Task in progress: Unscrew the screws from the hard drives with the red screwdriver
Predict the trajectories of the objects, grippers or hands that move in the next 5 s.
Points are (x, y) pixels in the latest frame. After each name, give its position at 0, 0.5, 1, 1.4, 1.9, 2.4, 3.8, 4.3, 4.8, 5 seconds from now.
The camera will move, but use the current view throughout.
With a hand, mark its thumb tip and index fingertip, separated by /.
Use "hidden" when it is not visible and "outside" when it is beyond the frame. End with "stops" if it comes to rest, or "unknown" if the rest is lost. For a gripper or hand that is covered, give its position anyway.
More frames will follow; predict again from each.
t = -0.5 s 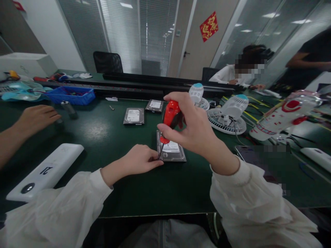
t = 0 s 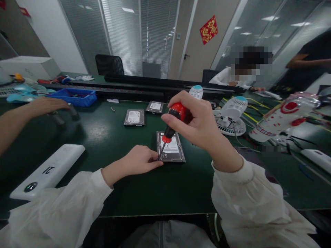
right hand: (164, 115)/(165, 111) (166, 114)/(156, 106) (164, 119)/(157, 107) (160, 119)/(156, 104) (155, 122)/(161, 109) (161, 119)/(161, 107) (168, 118)/(156, 108) (161, 118)/(159, 82) (159, 118)/(158, 104) (175, 115)/(158, 99)

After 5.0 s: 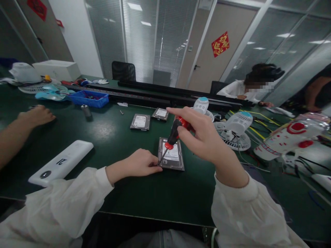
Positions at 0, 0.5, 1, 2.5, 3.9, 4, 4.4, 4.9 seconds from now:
right hand: (177, 126)/(164, 111) (173, 128)/(163, 118) (170, 126)/(166, 114) (174, 125)/(172, 121) (172, 129)/(173, 120) (176, 131)/(171, 119) (174, 129)/(167, 113) (176, 128)/(171, 111)

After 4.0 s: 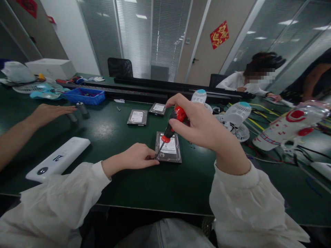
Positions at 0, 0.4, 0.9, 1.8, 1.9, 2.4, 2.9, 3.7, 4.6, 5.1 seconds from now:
red and black screwdriver: (170, 130) (170, 130) (171, 130) (171, 130) (172, 128) (183, 122) (201, 124) (184, 172) (183, 176) (183, 176)
right hand: (169, 120)/(165, 110) (167, 119)/(161, 103) (169, 118)/(165, 101) (169, 115)/(170, 113) (171, 112)/(174, 111) (181, 103)/(184, 103) (200, 128)/(206, 124) (181, 186)/(182, 179) (156, 158)/(156, 161) (155, 158)/(157, 161)

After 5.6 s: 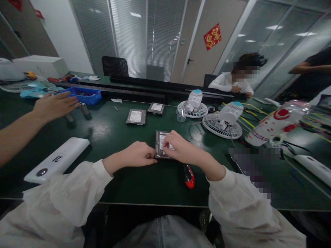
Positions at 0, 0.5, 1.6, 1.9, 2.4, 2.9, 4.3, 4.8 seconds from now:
red and black screwdriver: (187, 169) (187, 169) (187, 168) (188, 163) (202, 127) hidden (175, 113) (170, 117)
small screw: (163, 145) (192, 140) hidden hidden hidden hidden hidden hidden
left hand: (155, 161)/(148, 162) (155, 162)/(147, 162) (159, 157)/(148, 152) (159, 154)/(151, 144) (160, 154)/(156, 141) (160, 155)/(157, 146) (159, 155)/(157, 149) (159, 155)/(157, 149)
right hand: (164, 148)/(165, 150) (191, 141)/(194, 143) (177, 179)/(182, 160) (184, 167)/(183, 159) (204, 124)/(218, 120) unknown

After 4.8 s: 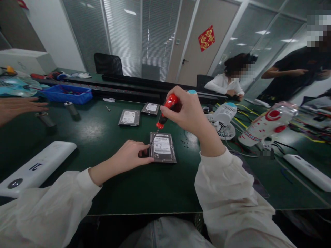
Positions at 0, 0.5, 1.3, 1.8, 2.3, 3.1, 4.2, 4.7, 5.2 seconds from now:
right hand: (160, 108)/(167, 104) (159, 109)/(166, 105) (162, 113)/(157, 104) (157, 108)/(151, 92) (157, 106)/(151, 91) (162, 111)/(154, 95) (156, 109)/(161, 100) (160, 108)/(157, 106) (158, 109)/(153, 101)

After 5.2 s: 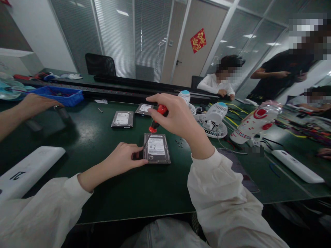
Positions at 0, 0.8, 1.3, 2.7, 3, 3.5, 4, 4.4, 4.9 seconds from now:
right hand: (149, 110)/(144, 102) (156, 111)/(148, 99) (153, 106)/(145, 100) (148, 108)/(143, 97) (152, 111)/(149, 91) (155, 113)/(147, 106) (149, 110)/(145, 102) (152, 114)/(144, 90) (154, 113)/(145, 97)

